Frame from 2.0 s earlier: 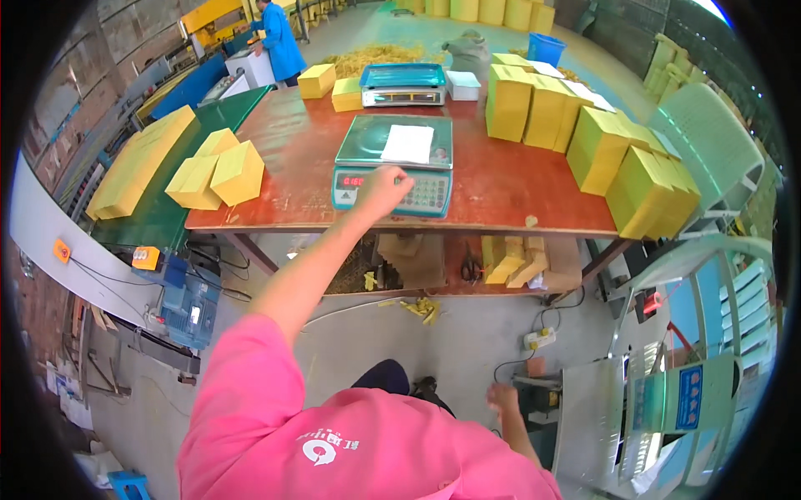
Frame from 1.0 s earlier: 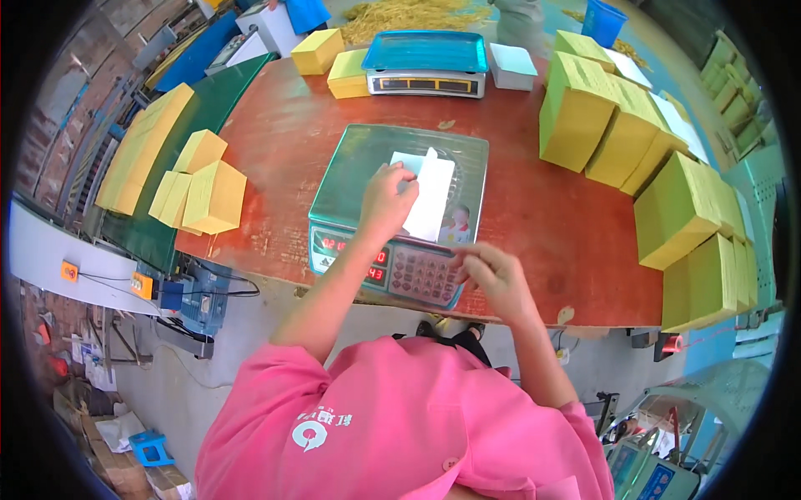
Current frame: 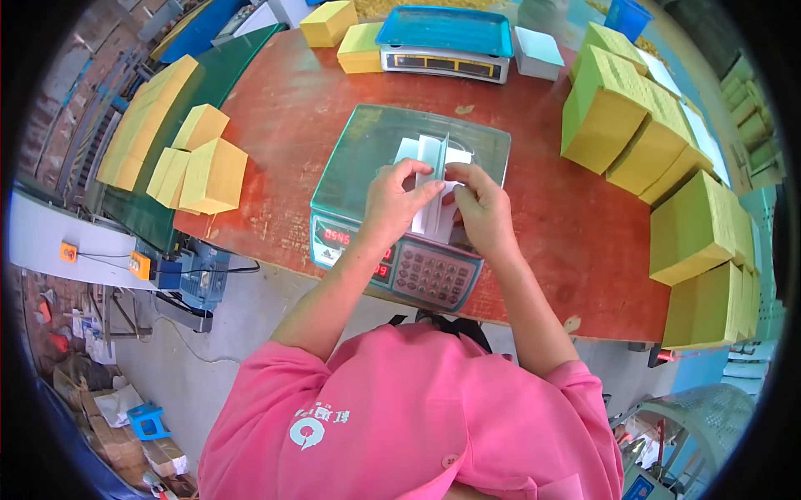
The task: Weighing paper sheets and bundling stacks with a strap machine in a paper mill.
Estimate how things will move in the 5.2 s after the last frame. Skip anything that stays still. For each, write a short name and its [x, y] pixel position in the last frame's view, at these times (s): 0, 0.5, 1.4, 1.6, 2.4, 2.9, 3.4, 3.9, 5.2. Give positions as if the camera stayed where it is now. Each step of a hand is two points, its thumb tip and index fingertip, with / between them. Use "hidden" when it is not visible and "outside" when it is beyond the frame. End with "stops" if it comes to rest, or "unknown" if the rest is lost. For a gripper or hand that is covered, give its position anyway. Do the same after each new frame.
white paper sheet: [428, 175] [424, 177] [618, 289] [702, 321] [732, 299] [733, 303] [725, 305] [698, 320] hidden
white paper sheet: [449, 187] [447, 190] [601, 300] [589, 317] [598, 316] [610, 327] [644, 347] [602, 410] [641, 332]
yellow paper stack: [701, 309] [701, 309] [701, 309] [701, 309] [701, 309] [701, 309] [699, 318] [625, 323] [597, 296]
left hand: [438, 187]/[428, 176] [430, 185]/[424, 175] [565, 243]/[576, 246] [670, 279]/[675, 275] [726, 279]/[726, 240] [725, 280]/[724, 255] [733, 287]/[731, 270] [679, 303]/[695, 288] [606, 247]/[598, 248]
right hand: [459, 191]/[449, 173] [460, 178]/[459, 175] [617, 306]/[619, 308] [616, 310]/[618, 309] [612, 316]/[613, 315] [623, 335]/[624, 330] [658, 352]/[658, 350] [621, 384]/[612, 381] [632, 345]/[637, 335]

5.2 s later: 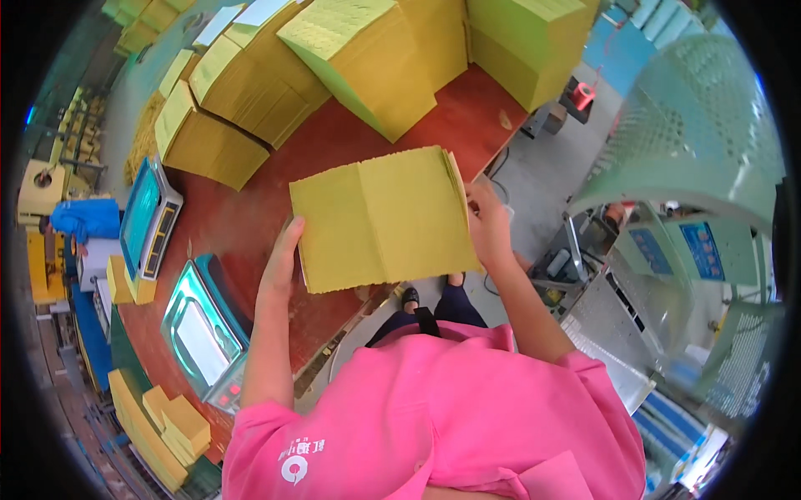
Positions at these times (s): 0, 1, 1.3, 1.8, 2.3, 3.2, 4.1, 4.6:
yellow paper stack: [382, 219] [606, 361] [617, 358] [622, 363] [623, 362] [625, 362] [619, 363] [618, 360]
left hand: [297, 219]/[316, 209] [606, 351]/[602, 341] [626, 354]/[620, 336] [627, 358]/[623, 340] [627, 354]/[622, 334] [624, 351]/[618, 333] [619, 337]/[613, 332] [626, 341]/[618, 336]
right hand: [462, 205]/[455, 191] [637, 382]/[640, 374] [644, 381]/[643, 372] [652, 389]/[648, 379] [649, 392]/[645, 382] [648, 389]/[641, 382] [650, 391]/[644, 389] [642, 389]/[642, 380]

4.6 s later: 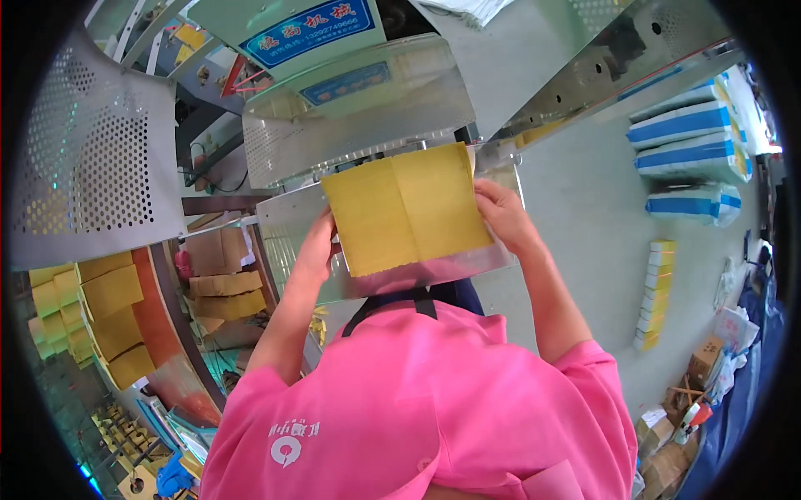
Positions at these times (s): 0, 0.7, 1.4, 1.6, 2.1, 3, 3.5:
yellow paper stack: [405, 207] [427, 172] [426, 172] [433, 167] [421, 170] [403, 202] [404, 205]
left hand: [335, 209]/[351, 203] [360, 220]/[356, 191] [371, 222]/[358, 191] [370, 225]/[372, 214] [359, 216]/[355, 198] [323, 213]/[340, 216] [326, 219]/[346, 202]
right hand: [473, 196]/[462, 187] [520, 199]/[516, 177] [358, 201]/[350, 143] [335, 220]/[325, 156] [516, 198]/[514, 174] [479, 183]/[467, 181] [477, 182]/[465, 160]

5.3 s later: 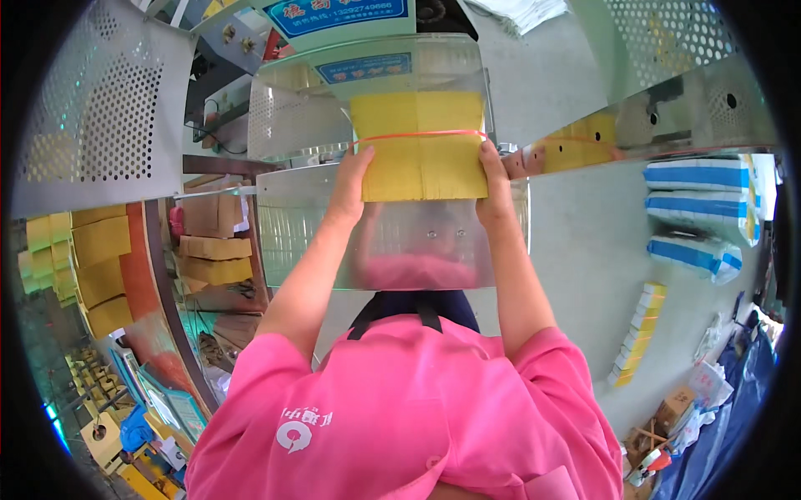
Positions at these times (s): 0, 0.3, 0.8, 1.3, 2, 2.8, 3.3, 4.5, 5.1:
white paper sheet: hidden hidden [448, 184] [452, 210] [452, 200] [472, 290] hidden hidden hidden
yellow paper stack: [421, 146] [422, 144] [388, 208] [384, 234] [380, 235] [424, 310] [561, 429] [667, 392] [672, 321]
left hand: [371, 150]/[375, 137] [366, 147]/[378, 137] [331, 215]/[344, 206] [310, 223]/[327, 229] [320, 227]/[322, 196] [374, 262]/[393, 258] [577, 398]/[575, 396] [678, 367]/[672, 370] [669, 301]/[669, 305]
right hand: [487, 147]/[471, 136] [483, 147]/[476, 135] [451, 204]/[450, 178] [461, 238]/[460, 232] [455, 230]/[455, 218] [474, 310]/[475, 290] [563, 429]/[568, 416] [670, 392]/[667, 385] [681, 320]/[674, 317]

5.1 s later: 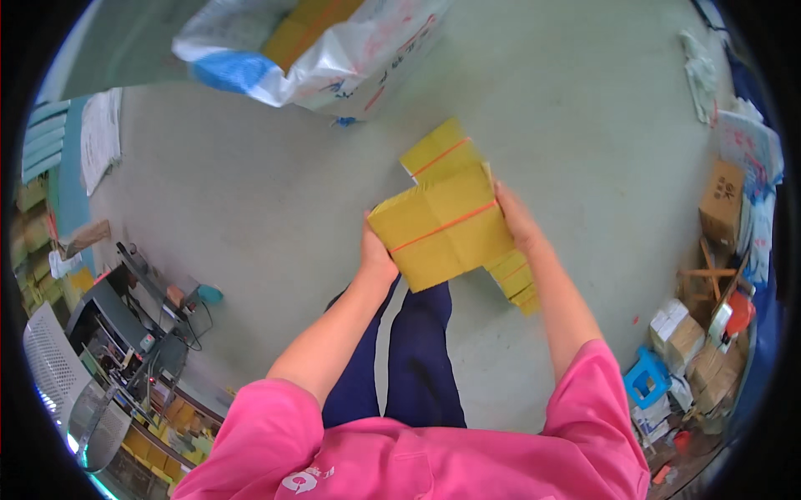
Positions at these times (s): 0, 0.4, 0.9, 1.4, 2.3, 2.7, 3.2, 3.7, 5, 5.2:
yellow paper stack: [441, 226] [443, 162] [449, 162] [449, 162] hidden hidden hidden hidden hidden hidden
left hand: [370, 210]/[402, 201] [393, 163]/[412, 158] [315, 252]/[319, 250] [399, 431]/[410, 428] [347, 451]/[351, 447] [300, 462]/[304, 457] [216, 492]/[219, 490] [204, 480]/[213, 487] stops
right hand: [497, 183]/[484, 181] [477, 125]/[470, 129] [479, 212]/[478, 207] [412, 342]/[404, 331] [239, 402]/[240, 395] [205, 390]/[205, 385] [207, 398]/[207, 393] [185, 409]/[188, 407] [200, 480]/[200, 481] [200, 483]/[202, 485]

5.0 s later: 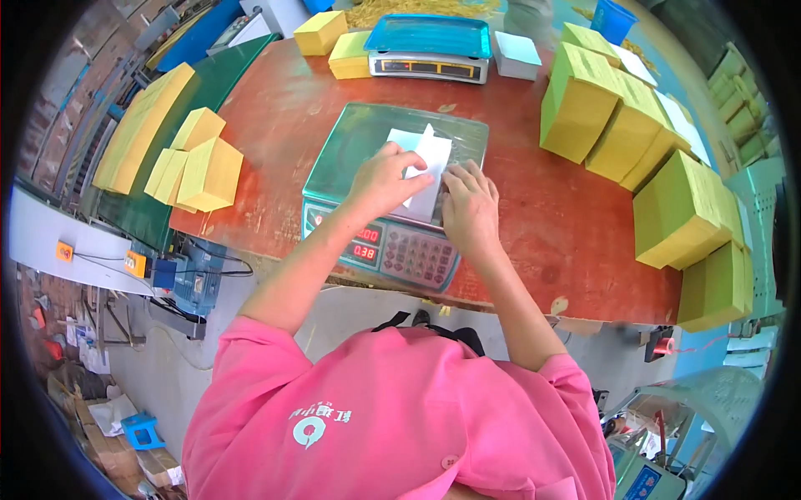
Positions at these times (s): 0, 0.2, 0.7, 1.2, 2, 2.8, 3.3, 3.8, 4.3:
white paper sheet: [428, 162] [416, 147] [399, 147] [486, 135] [562, 62] [554, 69] [552, 78] [587, 115] [555, 280]
white paper sheet: hidden [437, 155] [429, 155] [572, 217] [590, 249] [589, 251] [601, 256] [567, 198] [526, 360]
yellow paper stack: [576, 104] [576, 104] [576, 104] [576, 104] [576, 104] [557, 109] [575, 138] [579, 151] [538, 285]
left hand: [426, 181]/[421, 163] [433, 184]/[413, 166] [399, 175]/[403, 173] [454, 149]/[467, 113] [553, 57]/[548, 49] [562, 62]/[547, 59] [562, 80]/[550, 83] [590, 106]/[578, 103] [583, 250]/[596, 225]
right hand: [450, 195]/[449, 177] [446, 191]/[438, 172] [416, 168]/[437, 151] [589, 233]/[591, 234] [606, 264]/[608, 270] [605, 267]/[608, 268] [616, 270]/[615, 264] [586, 212]/[581, 194] [532, 344]/[528, 333]

